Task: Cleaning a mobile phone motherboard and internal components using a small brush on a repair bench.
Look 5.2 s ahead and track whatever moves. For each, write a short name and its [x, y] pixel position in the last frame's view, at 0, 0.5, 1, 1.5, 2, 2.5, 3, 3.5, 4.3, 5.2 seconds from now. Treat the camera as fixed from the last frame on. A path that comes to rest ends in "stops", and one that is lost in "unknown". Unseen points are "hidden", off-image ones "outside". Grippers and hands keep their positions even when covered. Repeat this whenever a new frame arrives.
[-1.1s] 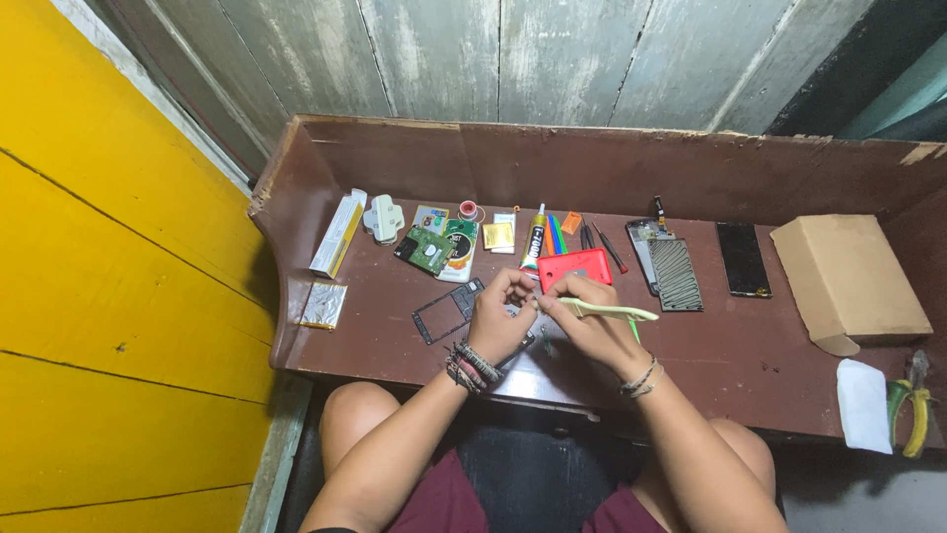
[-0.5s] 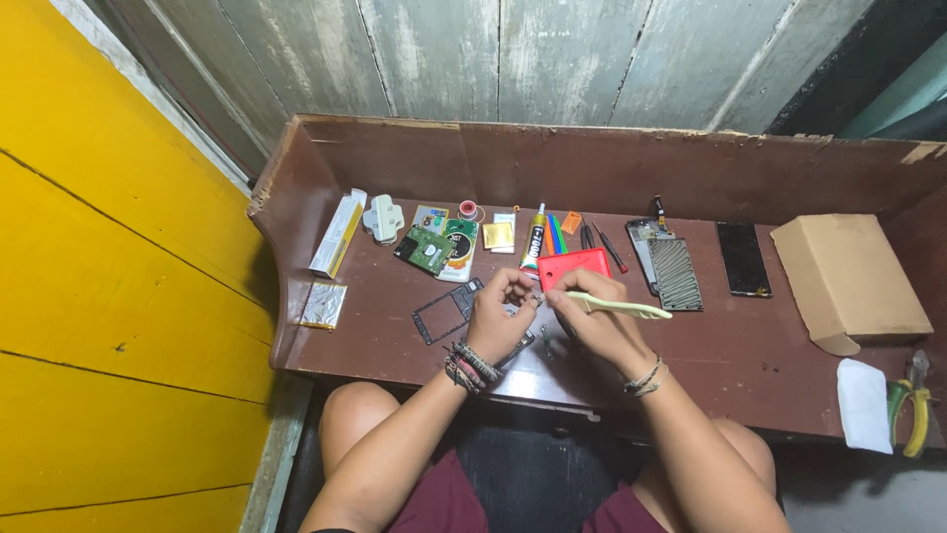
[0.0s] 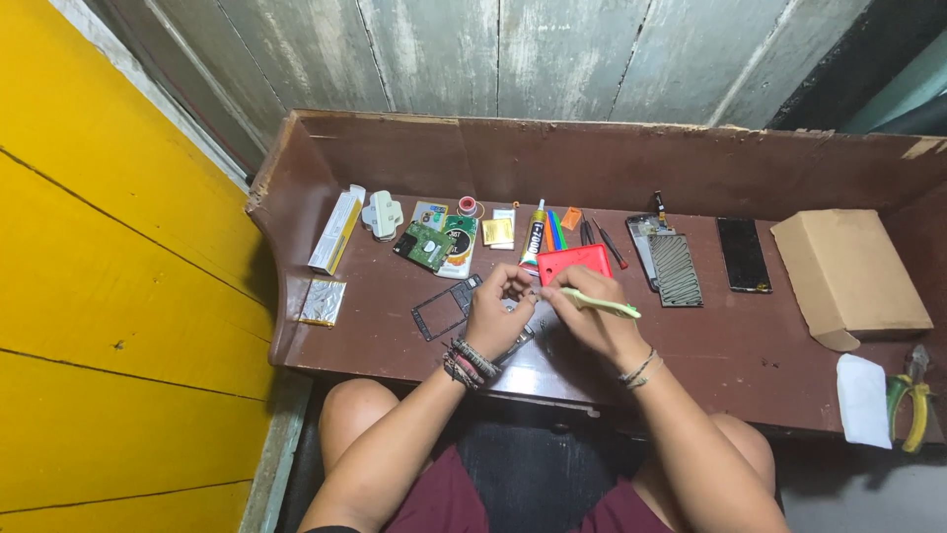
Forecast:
pale green toothbrush: [592, 302] [609, 301] [595, 301] [609, 301] [597, 302] [603, 295] [585, 309] [582, 321] [595, 316] [605, 311]

